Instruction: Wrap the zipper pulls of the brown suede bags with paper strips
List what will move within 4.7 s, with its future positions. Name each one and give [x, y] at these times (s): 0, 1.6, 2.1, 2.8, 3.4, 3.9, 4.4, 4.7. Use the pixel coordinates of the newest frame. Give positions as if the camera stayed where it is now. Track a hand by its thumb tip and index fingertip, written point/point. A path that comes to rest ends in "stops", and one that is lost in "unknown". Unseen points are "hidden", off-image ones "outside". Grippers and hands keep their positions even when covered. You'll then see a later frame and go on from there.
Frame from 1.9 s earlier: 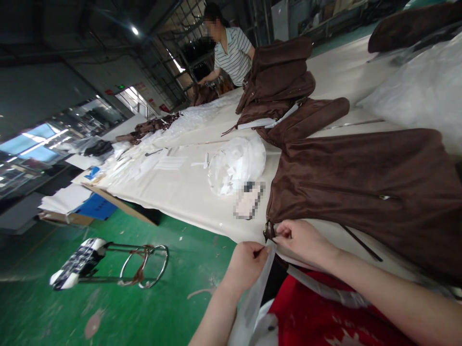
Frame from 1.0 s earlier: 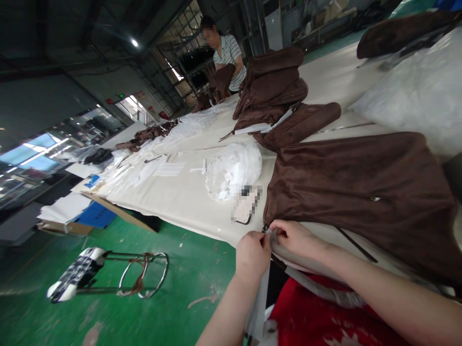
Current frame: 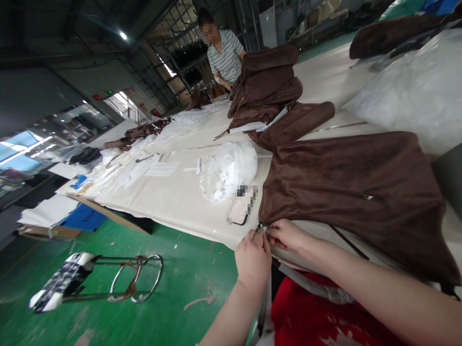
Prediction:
white paper strip: [266, 293] hidden hidden [252, 306] [249, 306] [251, 309] [259, 312] [233, 292]
piece of clear tape: hidden hidden outside [355, 235] [265, 245] hidden hidden hidden
right hand: [266, 232]/[271, 240] outside outside [368, 238]/[367, 243] [266, 249]/[270, 257] [271, 258]/[270, 265] [270, 260]/[279, 273] [270, 247]/[284, 273]

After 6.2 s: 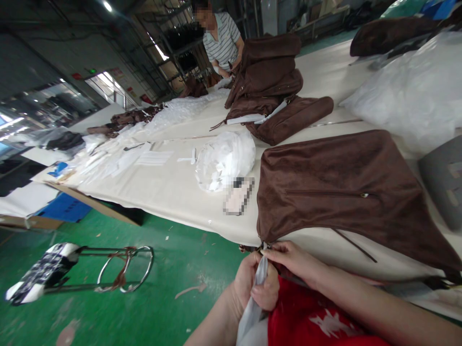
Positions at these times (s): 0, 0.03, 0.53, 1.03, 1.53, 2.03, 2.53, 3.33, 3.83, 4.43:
brown suede bag: [341, 185] [341, 185] [331, 190] [327, 192] [324, 194] [317, 190] [315, 190] [324, 190] stops
white paper strip: [253, 303] [253, 302] [276, 259] hidden hidden hidden hidden hidden hidden hidden
white paper strip: hidden hidden hidden hidden hidden hidden outside [337, 266] [279, 240] [289, 234]
left hand: [270, 255]/[269, 289] [271, 257]/[273, 292] [273, 220]/[268, 215] unknown
right hand: [262, 250]/[272, 263] [263, 251]/[273, 263] [279, 248]/[288, 256] outside outside outside outside [371, 247]/[363, 257] [346, 208]/[338, 197] [352, 221]/[353, 213]

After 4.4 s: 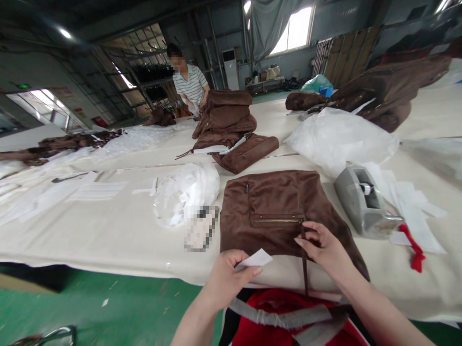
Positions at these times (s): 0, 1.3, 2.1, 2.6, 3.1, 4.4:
white paper strip: [249, 263] [263, 265] [253, 281] [253, 279] [257, 281] [257, 284]
left hand: [259, 266]/[250, 275] [274, 269]/[259, 280] [274, 264]/[262, 277] [270, 262]/[257, 273] [279, 264]/[266, 275] [281, 263]/[267, 267]
right hand: [297, 239]/[299, 231] [300, 232]/[298, 236] [309, 230]/[306, 233] [311, 228]/[307, 230] [302, 231]/[299, 233] [313, 226]/[311, 229]

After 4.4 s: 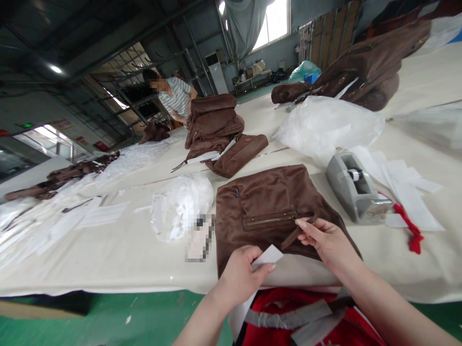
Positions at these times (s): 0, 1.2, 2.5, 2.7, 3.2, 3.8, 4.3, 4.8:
white paper strip: [249, 290] [247, 288] [270, 287] [267, 283] [271, 268] [272, 259] [272, 262] [276, 254]
left hand: [272, 265]/[259, 271] [277, 253]/[271, 270] [285, 240]/[281, 260] [283, 235]/[280, 255] [285, 224]/[285, 240] [288, 222]/[287, 236] [286, 220]/[289, 226] [285, 220]/[285, 224]
right hand: [299, 224]/[299, 226] [293, 230]/[302, 246] [300, 236]/[289, 233] [302, 232]/[293, 224] [302, 232]/[291, 216] [300, 234]/[290, 223] [298, 224]/[294, 226] [321, 234]/[313, 233]

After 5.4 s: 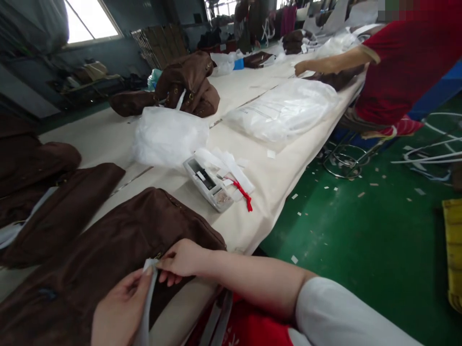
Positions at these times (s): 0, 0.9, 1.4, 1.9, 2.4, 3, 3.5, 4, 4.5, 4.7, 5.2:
white paper strip: [146, 303] [152, 288] [160, 286] [163, 279] [171, 274] [174, 272] [176, 269] [175, 277] [174, 275] [173, 270] [171, 322]
piece of clear tape: hidden hidden hidden hidden hidden hidden [214, 201] [221, 228] [163, 276] [162, 277] hidden
left hand: [151, 269]/[150, 275] [157, 288]/[159, 283] [157, 285]/[164, 291] [163, 282]/[161, 298] [158, 285]/[163, 300] [158, 288]/[166, 296] [158, 287]/[167, 294] [161, 283]/[175, 288] [160, 287]/[170, 295] [157, 275]/[167, 292] [156, 284]/[169, 298]
right hand: [157, 269]/[159, 277] [147, 269]/[162, 276] [208, 265]/[205, 262] [281, 209]/[278, 209] [244, 193]/[244, 192] [222, 190]/[226, 192] [213, 200]/[222, 202] [217, 226]/[226, 229] [159, 283]/[171, 288] [160, 286]/[171, 289] [161, 294]/[169, 299]

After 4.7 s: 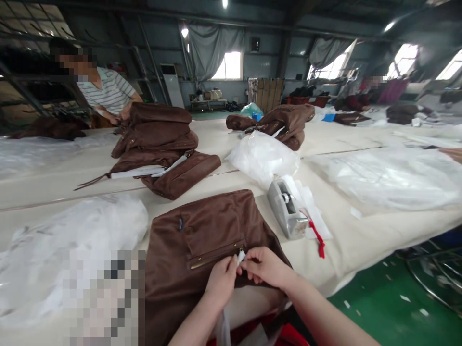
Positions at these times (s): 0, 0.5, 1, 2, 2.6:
white paper strip: [239, 259] [229, 302] [241, 267] [237, 315] [219, 317]
left hand: [238, 254]/[238, 274] [242, 260]/[244, 279] [236, 278]/[239, 273] [238, 283]/[243, 300] [143, 297]/[146, 292]
right hand: [240, 265]/[243, 273] [238, 271]/[242, 280] [247, 255]/[249, 276] [240, 268]/[247, 290] [246, 249]/[258, 228]

